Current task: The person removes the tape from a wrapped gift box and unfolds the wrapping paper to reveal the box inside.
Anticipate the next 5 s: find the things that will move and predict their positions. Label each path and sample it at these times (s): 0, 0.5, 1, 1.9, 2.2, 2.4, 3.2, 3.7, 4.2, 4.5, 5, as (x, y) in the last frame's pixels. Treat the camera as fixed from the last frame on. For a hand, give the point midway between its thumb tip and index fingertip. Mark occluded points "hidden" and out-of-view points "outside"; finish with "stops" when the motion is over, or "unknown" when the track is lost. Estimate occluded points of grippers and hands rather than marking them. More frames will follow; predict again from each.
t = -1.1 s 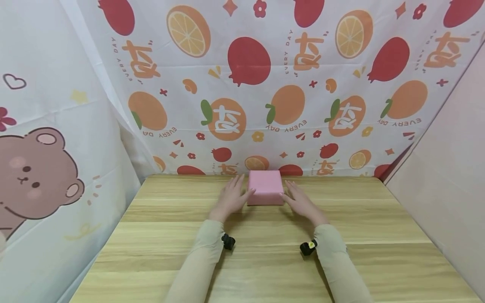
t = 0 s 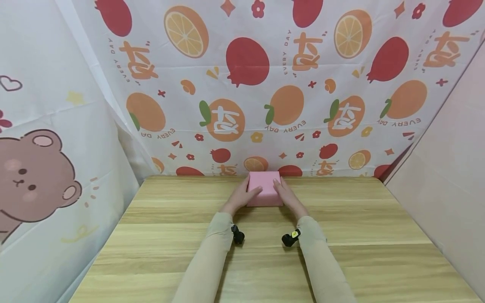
blue gift box: (264, 189) (266, 193) (266, 198) (266, 206) (266, 207) (267, 205) (269, 202) (268, 201) (269, 200) (269, 202) (269, 207)
pink wrapping paper: (264, 189) (266, 193) (266, 198) (266, 206) (266, 207) (267, 205) (269, 202) (268, 201) (269, 200) (269, 202) (269, 207)
left hand: (243, 180) (245, 186) (245, 193) (244, 202) (244, 203) (245, 201) (243, 193) (239, 193) (237, 197) (238, 197) (240, 201)
right hand: (265, 177) (266, 179) (267, 186) (266, 196) (267, 197) (269, 197) (272, 194) (275, 196) (276, 200) (277, 200) (277, 207)

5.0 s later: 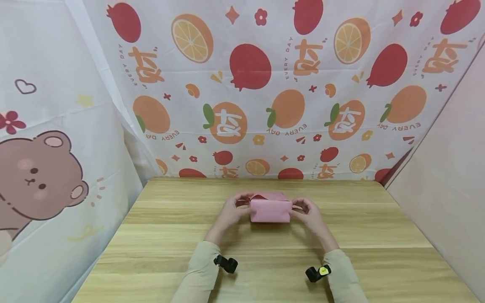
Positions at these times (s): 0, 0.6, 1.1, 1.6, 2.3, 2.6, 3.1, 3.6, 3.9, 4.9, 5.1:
blue gift box: (271, 208) (270, 213) (269, 216) stops
pink wrapping paper: (271, 208) (270, 213) (269, 216) stops
left hand: (242, 202) (240, 208) (240, 214) (239, 217) (240, 210) (239, 207) (240, 206) stops
right hand: (278, 208) (277, 220) (277, 227) (279, 230) (274, 202) (271, 205) (272, 205) (277, 206) (282, 208) (281, 203) (282, 203)

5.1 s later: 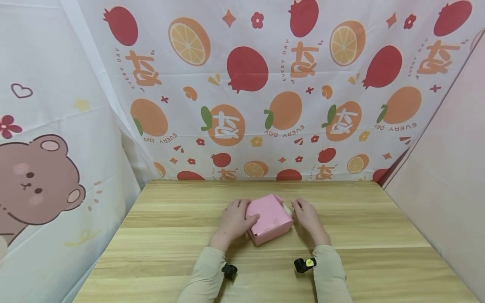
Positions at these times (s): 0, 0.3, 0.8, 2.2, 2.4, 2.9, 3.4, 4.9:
right hand: (280, 204) (280, 205) (277, 207) (268, 208) (272, 206) (267, 209) (277, 207) (277, 202)

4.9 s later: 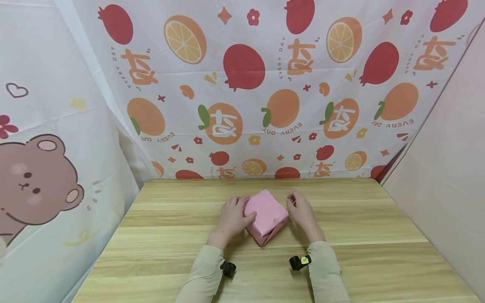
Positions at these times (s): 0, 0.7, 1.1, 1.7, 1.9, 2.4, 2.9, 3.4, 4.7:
left hand: (239, 205) (235, 204) (235, 208) (235, 207) (235, 207) (235, 207) (235, 203) (237, 197) (240, 219)
right hand: (275, 200) (274, 202) (268, 209) (269, 207) (275, 205) unknown

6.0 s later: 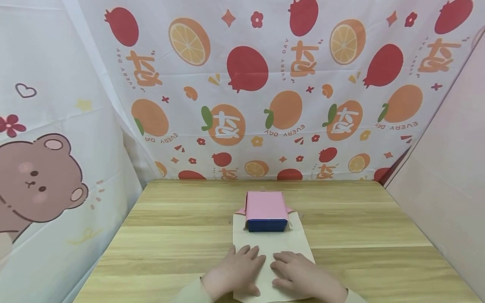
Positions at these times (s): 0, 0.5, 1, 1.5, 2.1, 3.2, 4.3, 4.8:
left hand: (249, 278) (241, 265) (228, 260) (232, 250) (232, 222) (234, 183) (238, 195) unknown
right hand: (261, 276) (274, 260) (281, 264) (277, 247) (275, 216) (273, 186) (266, 196) (269, 196)

